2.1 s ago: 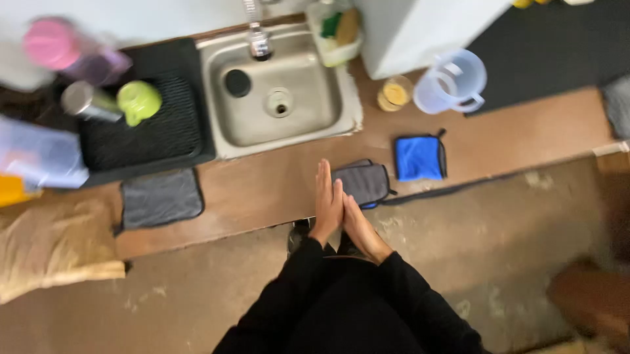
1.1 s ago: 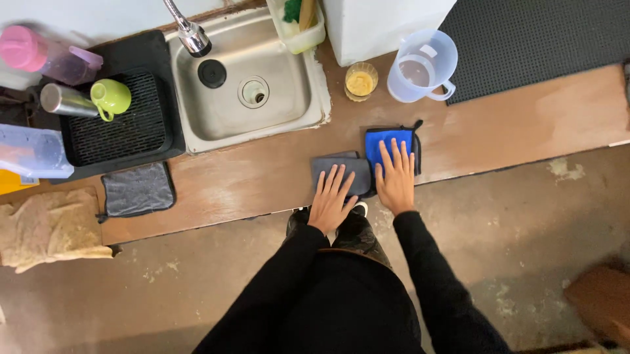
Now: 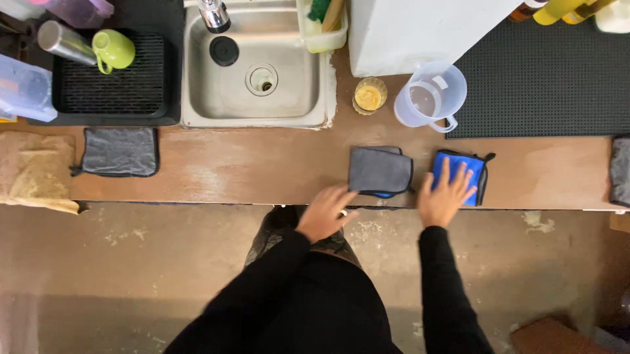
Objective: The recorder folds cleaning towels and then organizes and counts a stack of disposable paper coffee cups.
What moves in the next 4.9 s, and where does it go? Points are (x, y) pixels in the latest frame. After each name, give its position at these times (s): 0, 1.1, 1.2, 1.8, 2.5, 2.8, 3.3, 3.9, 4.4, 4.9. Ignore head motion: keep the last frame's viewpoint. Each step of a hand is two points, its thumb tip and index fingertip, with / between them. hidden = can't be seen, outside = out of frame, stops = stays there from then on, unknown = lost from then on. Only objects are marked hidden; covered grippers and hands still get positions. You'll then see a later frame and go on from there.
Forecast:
blue towel with black trim: (460, 178) (504, 177) stops
stained tan towel: (35, 171) (35, 171) (35, 171) (48, 155) outside (62, 231) (205, 245) (278, 179) (287, 169) (275, 169)
left hand: (357, 213)/(356, 191) (3, 188)/(3, 191) outside outside outside outside (114, 228)/(112, 227) (210, 147)/(209, 146) (226, 133)/(228, 132) (213, 182)/(207, 185)
right hand: (428, 176)/(445, 158) (200, 207)/(202, 211) (152, 201)/(155, 200) (80, 135)/(80, 122) (43, 183)/(42, 182) (144, 228)/(144, 219) (286, 258)/(287, 259) (355, 172)/(358, 166) (360, 136)/(363, 129) (352, 181)/(357, 181)

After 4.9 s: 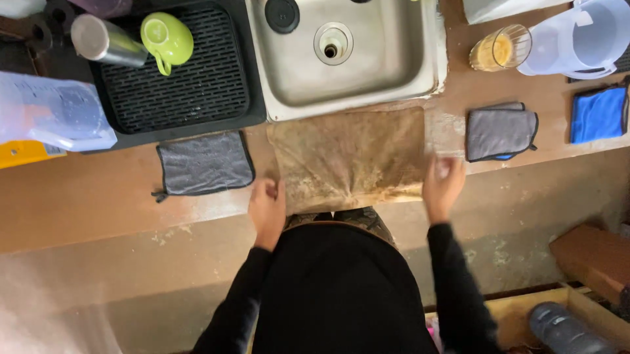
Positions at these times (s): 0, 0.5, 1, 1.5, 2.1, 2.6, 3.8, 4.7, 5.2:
grey towel with blue underside: (501, 133) (501, 133) (501, 133) (501, 133) (501, 133) (501, 133) (458, 121) (324, 234) (238, 215)
stained tan towel: (348, 159) (341, 161) (338, 163) (343, 158) (339, 163) (344, 160) (333, 181) stops
left hand: (280, 184)/(274, 187) (283, 205)/(268, 199) (271, 189)/(261, 183) (272, 131)/(267, 130) (281, 144)/(276, 140) (321, 207)/(312, 199) (272, 253)/(261, 251) (230, 246)/(240, 214) (105, 285)/(110, 277)
right hand: (433, 161)/(441, 161) (412, 190)/(423, 186) (416, 180)/(423, 179) (417, 123)/(420, 121) (413, 120)/(424, 118) (365, 203)/(367, 180) (442, 149)/(451, 118) (362, 250)/(347, 224) (222, 233)/(218, 210)

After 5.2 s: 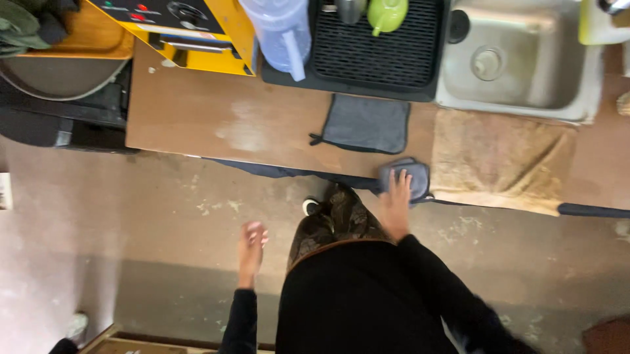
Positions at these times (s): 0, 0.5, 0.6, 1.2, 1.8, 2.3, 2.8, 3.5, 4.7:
grey towel with blue underside: (405, 181) (331, 172) (314, 169) (289, 127) (132, 109) (203, 130) (237, 156) (314, 225) (577, 273)
left hand: (262, 227)/(259, 223) (278, 203)/(282, 203) (288, 183)/(290, 186) (186, 195)/(191, 198) (105, 189)/(110, 192) (142, 184)/(141, 182) (197, 159)/(202, 153) (299, 207)/(297, 207) outside
right hand: (383, 196)/(391, 172) (309, 204)/(308, 172) (299, 203)/(290, 172) (267, 137)/(274, 107) (124, 133)/(90, 106) (184, 144)/(178, 122) (219, 168)/(219, 147) (349, 209)/(337, 219) (585, 282)/(577, 258)

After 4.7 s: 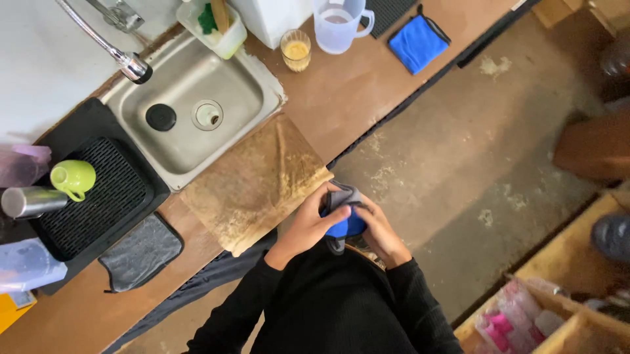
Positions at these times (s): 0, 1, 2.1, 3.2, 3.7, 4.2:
grey towel with blue underside: (343, 210) (449, 175) (396, 136) (331, 123) (334, 131) (334, 138)
left hand: (354, 211)/(349, 196) (438, 154)/(450, 154) (385, 126)/(377, 124) (341, 134)/(325, 130) (311, 132)/(306, 131) (308, 132)/(306, 131)
right hand: (354, 209)/(347, 194) (474, 115)/(478, 121) (383, 124)/(373, 123) (353, 137)/(340, 116) (343, 119)/(350, 108) (345, 127)/(345, 117)

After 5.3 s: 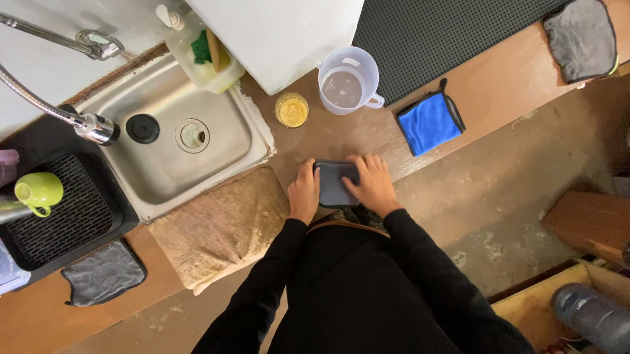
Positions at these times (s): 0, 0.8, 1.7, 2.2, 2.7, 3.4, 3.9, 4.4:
grey towel with blue underside: (337, 184) (336, 187) (330, 181) (354, 174) (352, 173) (328, 172) (313, 172) (294, 172)
left hand: (316, 169)/(312, 162) (333, 184)/(328, 167) (341, 159)/(344, 158) (333, 181)/(330, 166) (314, 177)/(311, 182) (322, 170)/(326, 167) (290, 176)/(290, 168) (299, 185)/(287, 163)
right hand: (345, 180)/(348, 158) (346, 192)/(344, 173) (350, 179)/(348, 179) (391, 162)/(401, 158) (396, 160)/(399, 160) (350, 164)/(356, 158) (318, 186)/(313, 165) (316, 189)/(309, 164)

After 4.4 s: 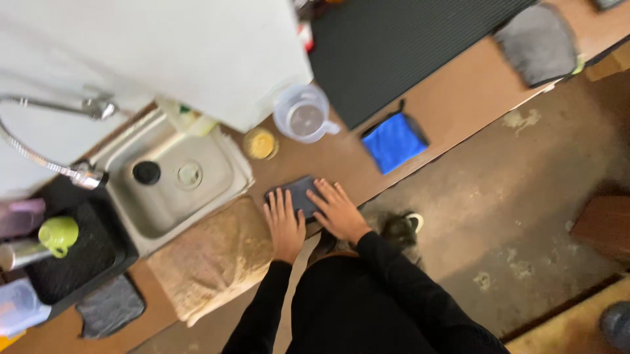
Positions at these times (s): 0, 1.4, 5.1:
grey towel with blue underside: (294, 200) hidden (412, 86)
left hand: (301, 211)/(288, 191) outside (510, 88)/(508, 89)
right hand: (316, 215)/(307, 192) outside outside

